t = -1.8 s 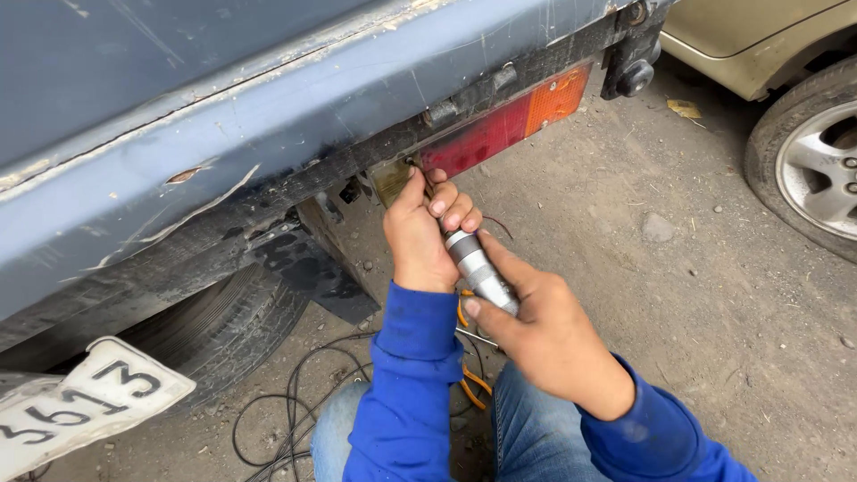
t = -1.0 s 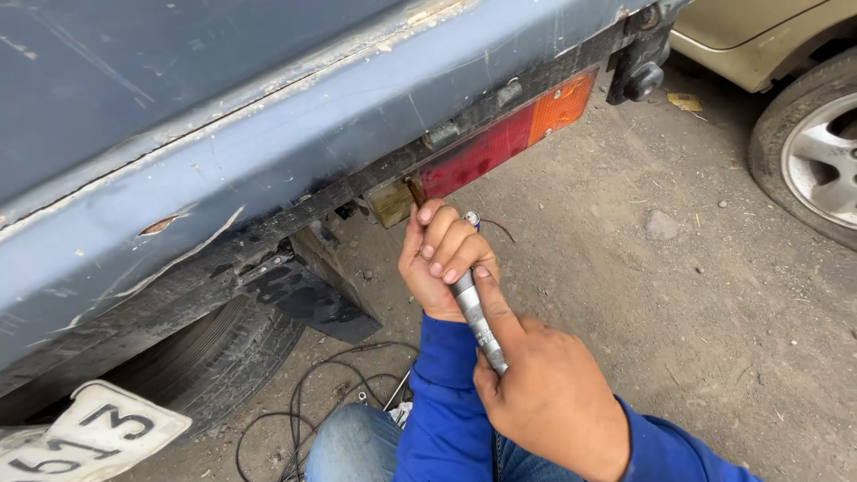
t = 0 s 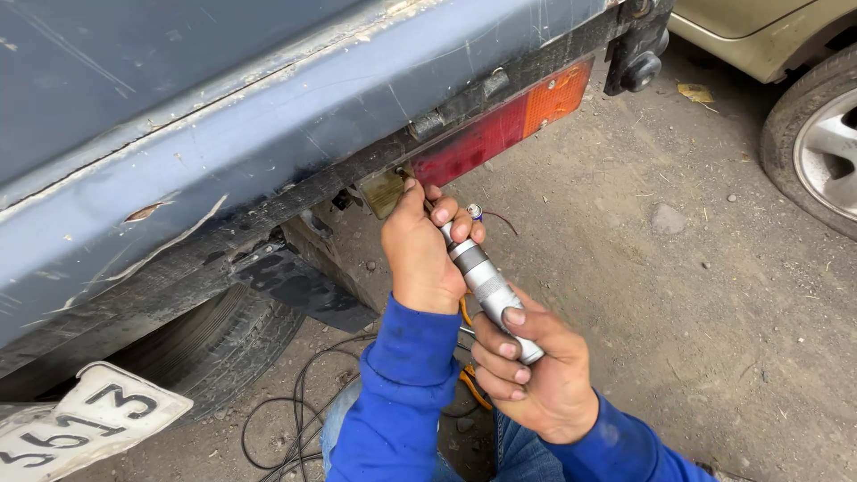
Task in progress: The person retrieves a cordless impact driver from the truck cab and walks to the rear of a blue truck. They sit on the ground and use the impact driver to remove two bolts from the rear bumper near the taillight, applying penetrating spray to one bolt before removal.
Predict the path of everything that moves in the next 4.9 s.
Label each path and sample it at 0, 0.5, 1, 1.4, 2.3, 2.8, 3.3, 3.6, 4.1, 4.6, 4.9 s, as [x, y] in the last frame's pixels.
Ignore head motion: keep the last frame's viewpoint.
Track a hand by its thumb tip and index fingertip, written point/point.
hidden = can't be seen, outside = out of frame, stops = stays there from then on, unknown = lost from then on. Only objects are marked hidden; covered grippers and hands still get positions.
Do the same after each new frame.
silver manual impact driver: [477, 269] [488, 277] [466, 265] [472, 280] [473, 260] [463, 270] [475, 266] [480, 270] [472, 265] [475, 262] [461, 276]
left hand: [417, 182]/[437, 196] [416, 192]/[434, 203] [418, 178]/[436, 188] [417, 192]/[426, 204] [421, 171]/[437, 184] [408, 186]/[415, 199] [422, 183]/[446, 188] [425, 185]/[441, 199] [424, 179]/[443, 189] [420, 177]/[437, 188] [411, 184]/[427, 200]
right hand: [505, 322]/[475, 283] [500, 343]/[496, 246] [482, 301]/[466, 260] [481, 333]/[483, 247] [490, 303]/[472, 260] [476, 328]/[472, 234] [493, 299]/[475, 269] [486, 319]/[488, 242] [488, 307]/[471, 270] [480, 319]/[462, 256] [464, 331]/[464, 238]

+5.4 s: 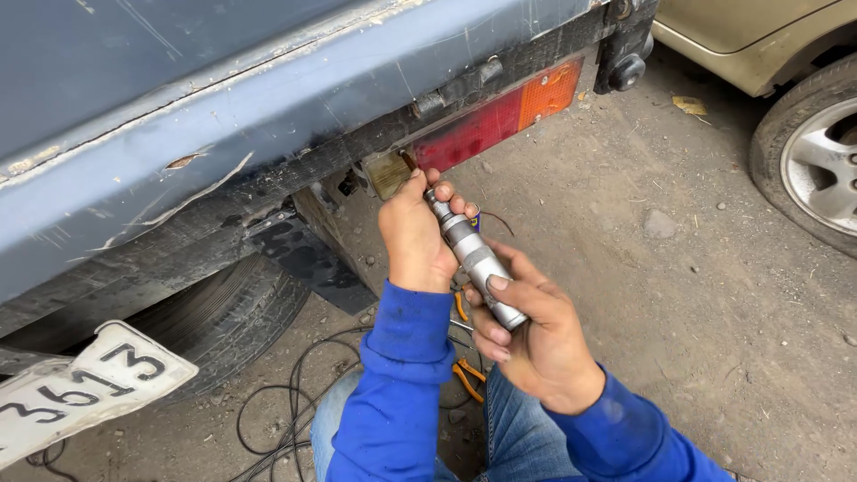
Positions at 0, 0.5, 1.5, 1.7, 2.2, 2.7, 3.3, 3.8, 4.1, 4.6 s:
left hand: [424, 173]/[438, 177] [423, 170]/[433, 181] [422, 163]/[438, 172] [418, 164]/[431, 172] [412, 160]/[432, 166] [421, 173]/[438, 177] [424, 168]/[442, 173] [426, 166]/[444, 177] [415, 166]/[432, 170] [415, 169]/[432, 175]
right hand: [487, 286]/[478, 242] [468, 294]/[472, 217] [486, 275]/[465, 251] [458, 288]/[457, 217] [488, 285]/[469, 241] [469, 307]/[470, 229] [462, 301]/[460, 228] [488, 286]/[469, 256] [472, 312]/[469, 224] [476, 316]/[467, 220]

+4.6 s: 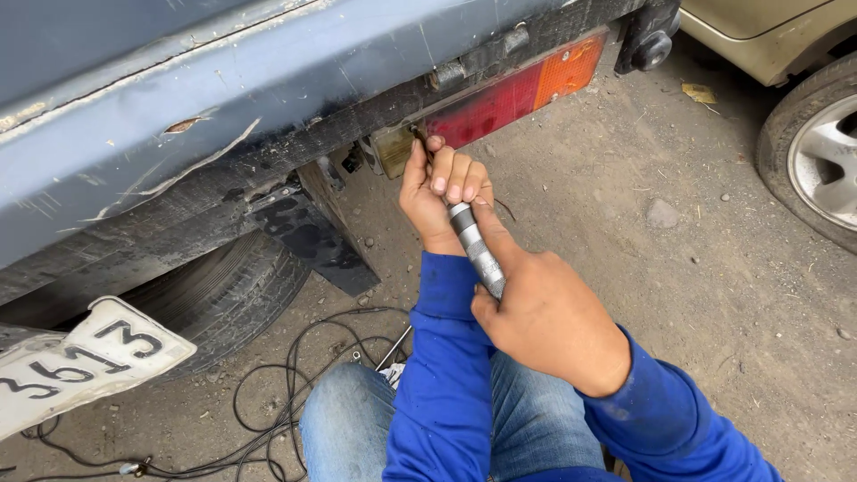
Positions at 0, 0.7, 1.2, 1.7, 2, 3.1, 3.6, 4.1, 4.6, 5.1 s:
silver manual impact driver: [469, 233] [423, 361] [246, 250] [237, 262] [240, 270] [264, 267] [267, 263] [269, 270] stops
blue WD-40 spray can with red straw: [473, 193] [473, 193] [473, 193] [473, 193] [466, 193] [610, 245] [500, 273] [405, 219] [401, 201] [427, 198]
left hand: [421, 143]/[439, 149] [386, 291]/[410, 315] [292, 248]/[263, 281] [287, 247]/[259, 283] [287, 250]/[261, 286] [305, 238]/[286, 277] stops
right hand: [482, 296]/[476, 197] [476, 389]/[467, 340] [503, 286]/[512, 265] [468, 208]/[466, 176] [473, 222]/[474, 202] [656, 233]/[658, 229] [525, 293]/[551, 216] [458, 250]/[482, 194] [448, 229]/[460, 170] [447, 219]/[455, 163]

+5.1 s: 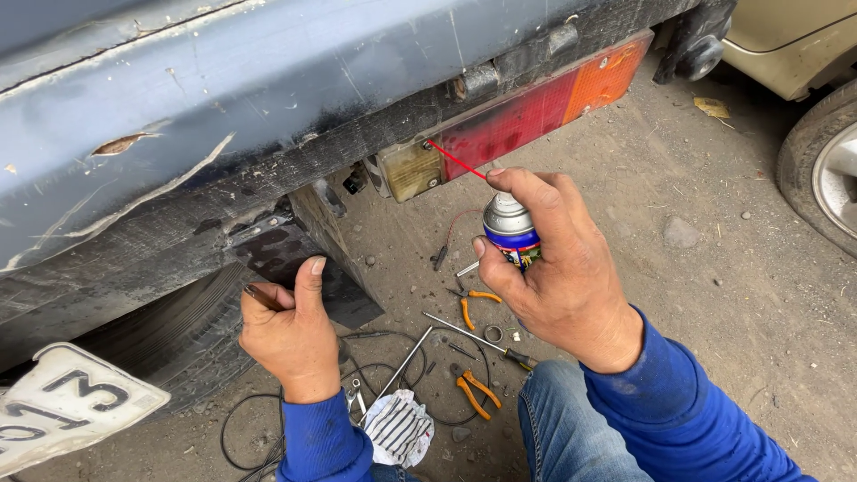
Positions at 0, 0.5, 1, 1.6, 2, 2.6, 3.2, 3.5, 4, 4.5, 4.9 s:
silver manual impact driver: [264, 299] [265, 297] [269, 292] [276, 287] [318, 286] [514, 269] [512, 263] [517, 256] [518, 259] [512, 271] [510, 262]
blue WD-40 spray can with red straw: [514, 234] [569, 292] [533, 305] [526, 308] [523, 294] hidden hidden hidden hidden hidden hidden
left hand: [311, 260]/[289, 310] [315, 261]/[290, 309] [317, 252]/[293, 300] [320, 250]/[296, 298] [341, 273]/[346, 315] [457, 178]/[481, 165] [451, 163]/[477, 155] [448, 159]/[473, 150] [454, 155]/[475, 164] [444, 159]/[463, 167] [451, 152]/[475, 157]
right hand: [484, 243]/[499, 176] [560, 288]/[602, 230] [527, 313]/[535, 287] [521, 317]/[530, 283] [509, 305]/[519, 271] [539, 333]/[544, 278] [531, 315]/[533, 261] [531, 316]/[525, 250] [521, 322]/[522, 246] [516, 335]/[524, 239] [529, 317]/[512, 261]

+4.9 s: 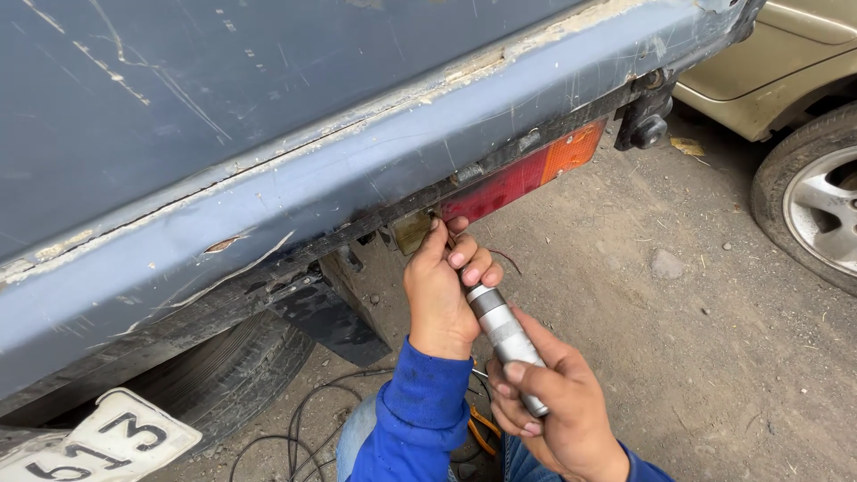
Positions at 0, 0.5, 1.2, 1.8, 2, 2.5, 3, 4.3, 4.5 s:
left hand: [441, 222]/[462, 227] [453, 224]/[466, 224] [446, 213]/[470, 221] [443, 230]/[460, 231] [443, 226]/[463, 229] [444, 227]/[458, 234] [440, 236]/[447, 242] [445, 228]/[462, 235] [442, 235]/[455, 241]
right hand: [512, 368]/[496, 318] [530, 361]/[500, 332] [510, 375]/[493, 296] [538, 349]/[515, 323] [524, 345]/[499, 301] [506, 370]/[495, 301] [508, 380]/[496, 288] [529, 354]/[504, 302] [509, 379]/[503, 293]

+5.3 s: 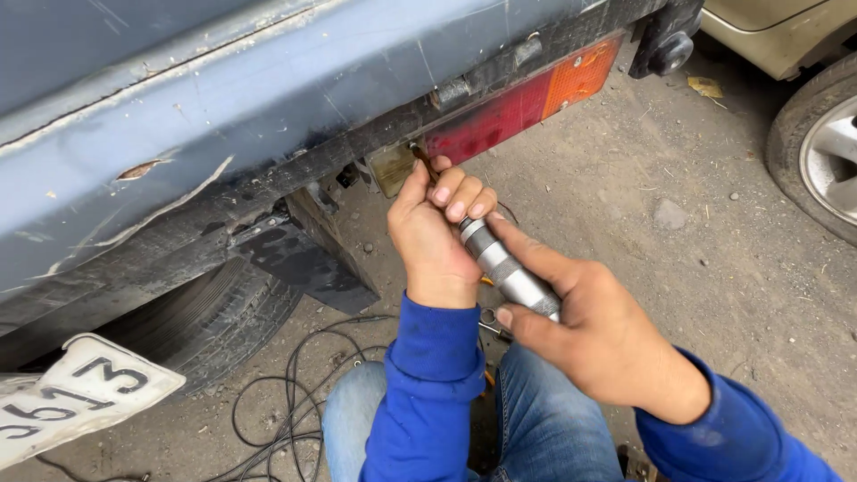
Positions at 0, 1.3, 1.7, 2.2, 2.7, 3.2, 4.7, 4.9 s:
silver manual impact driver: [493, 254] [476, 267] [486, 254] [491, 253] [482, 258] [483, 256] [478, 261] [476, 257]
right hand: [499, 326]/[485, 230] [474, 320]/[485, 232] [514, 300]/[484, 271] [492, 315]/[485, 226] [492, 312]/[485, 230] [522, 299]/[493, 260] [493, 310]/[469, 248] [490, 324]/[480, 222]

